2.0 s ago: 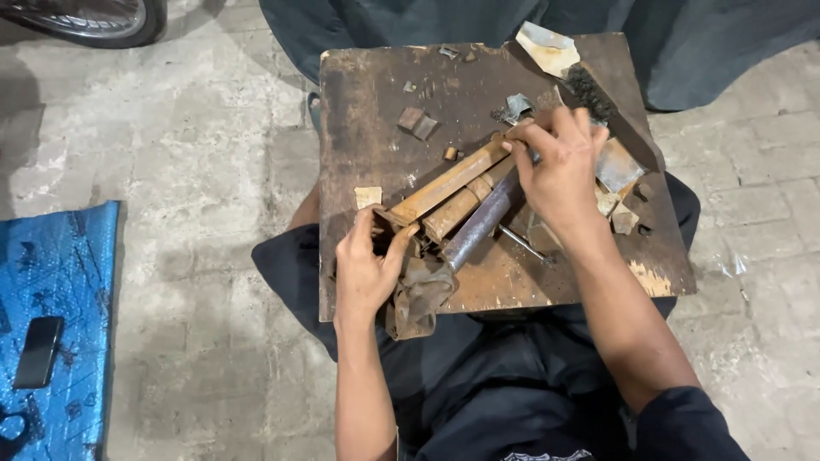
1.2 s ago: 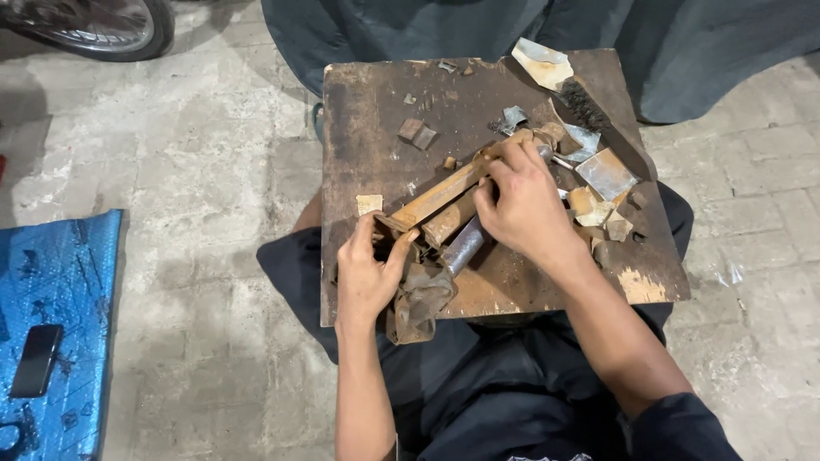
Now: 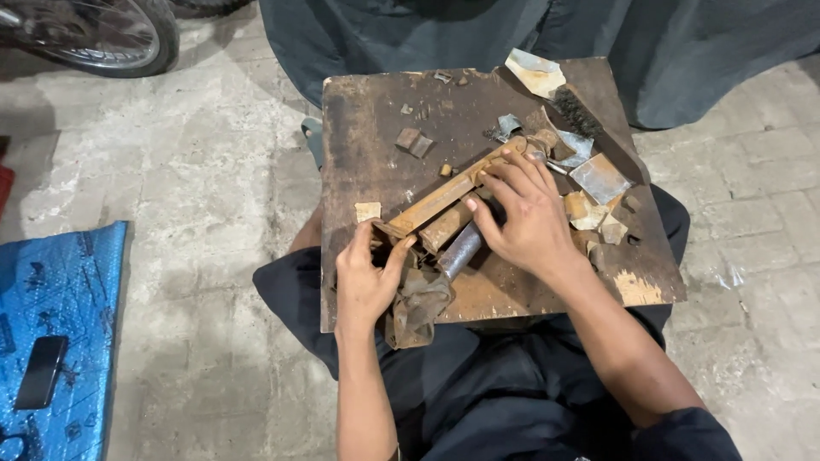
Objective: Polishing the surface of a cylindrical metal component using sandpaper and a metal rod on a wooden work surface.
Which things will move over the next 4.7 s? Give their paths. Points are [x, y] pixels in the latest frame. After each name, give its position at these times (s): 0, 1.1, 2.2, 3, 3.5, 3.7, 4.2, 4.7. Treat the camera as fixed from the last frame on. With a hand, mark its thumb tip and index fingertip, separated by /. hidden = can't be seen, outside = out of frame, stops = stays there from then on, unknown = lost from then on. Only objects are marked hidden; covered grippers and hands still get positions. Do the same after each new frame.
small rust-stained piece of sandpaper: [486, 169] [484, 170] [482, 177] [472, 172] [426, 211] [480, 171] [487, 170] [464, 182]
right hand: [467, 199]/[480, 178] [471, 208]/[474, 180] [474, 205]/[473, 185] [474, 188]/[468, 194] [430, 235]/[411, 238] [482, 186]/[471, 185] [486, 183]/[475, 191] [461, 203]/[453, 208]

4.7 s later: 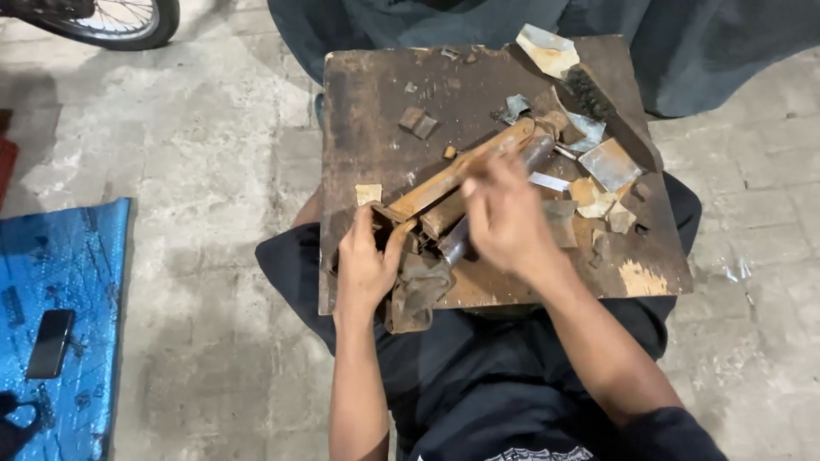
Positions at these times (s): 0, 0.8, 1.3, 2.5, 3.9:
small rust-stained piece of sandpaper: [471, 166] [467, 174] [473, 171] [506, 152] [430, 181]
right hand: [467, 188]/[459, 193] [465, 198]/[456, 196] [481, 190]/[467, 188] [517, 163]/[506, 192] [433, 212]/[426, 191]

